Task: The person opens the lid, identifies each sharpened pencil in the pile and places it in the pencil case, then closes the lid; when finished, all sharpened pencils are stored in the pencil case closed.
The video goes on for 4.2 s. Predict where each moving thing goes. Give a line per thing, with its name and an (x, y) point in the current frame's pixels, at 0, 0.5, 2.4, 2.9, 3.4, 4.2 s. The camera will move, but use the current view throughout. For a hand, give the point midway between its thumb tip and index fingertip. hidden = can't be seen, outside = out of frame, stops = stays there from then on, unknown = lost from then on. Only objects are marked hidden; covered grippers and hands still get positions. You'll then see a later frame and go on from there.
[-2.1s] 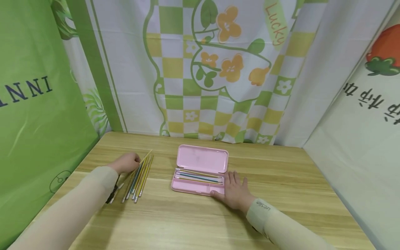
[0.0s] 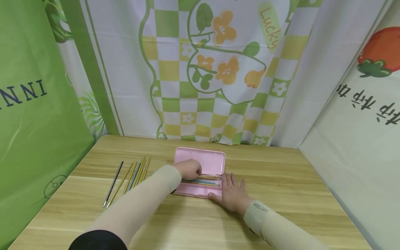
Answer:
teal blue pencil: (133, 178) (133, 178) (133, 178) (134, 180) (152, 173) (173, 164)

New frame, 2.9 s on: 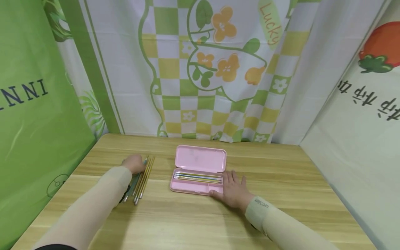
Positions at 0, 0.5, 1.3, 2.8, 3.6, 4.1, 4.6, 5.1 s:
teal blue pencil: (136, 178) (152, 172) (174, 163) (206, 176) (198, 177) stops

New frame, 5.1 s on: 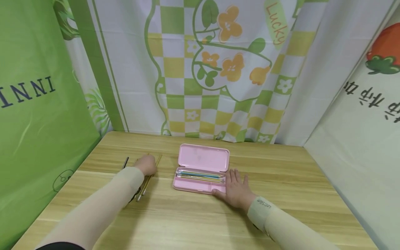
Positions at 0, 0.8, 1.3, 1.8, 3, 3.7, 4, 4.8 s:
yellow pencil: (144, 181) (147, 176) (160, 165) (168, 153) (199, 167) (209, 176) hidden hidden
left hand: (155, 170) (156, 165) (166, 149) (173, 143) (208, 168) (212, 175) (212, 173) (182, 153)

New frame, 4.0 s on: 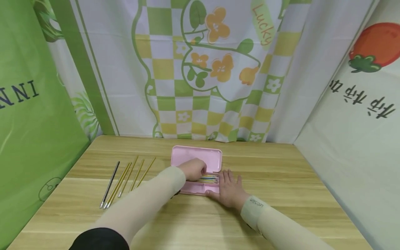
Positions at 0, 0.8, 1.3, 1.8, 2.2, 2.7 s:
left hand: (204, 174) (174, 155) (179, 150) (182, 169) (181, 172) (179, 168)

